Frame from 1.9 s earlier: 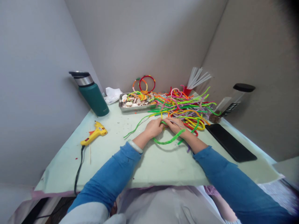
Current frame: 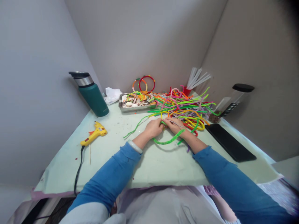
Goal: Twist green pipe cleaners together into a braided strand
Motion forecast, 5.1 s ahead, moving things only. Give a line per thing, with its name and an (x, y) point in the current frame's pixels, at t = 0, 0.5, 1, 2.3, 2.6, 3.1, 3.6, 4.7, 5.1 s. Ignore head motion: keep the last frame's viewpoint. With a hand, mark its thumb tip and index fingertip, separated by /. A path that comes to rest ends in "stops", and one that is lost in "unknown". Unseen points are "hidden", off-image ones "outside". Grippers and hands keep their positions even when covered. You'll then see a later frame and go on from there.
left hand: (162, 125)/(163, 123) (162, 125)/(163, 123) (162, 125)/(163, 124) (161, 121)/(162, 122) (162, 121)/(164, 124) (162, 120)/(164, 125) (162, 119)/(162, 124) (157, 118)/(160, 120) (156, 118)/(158, 119)

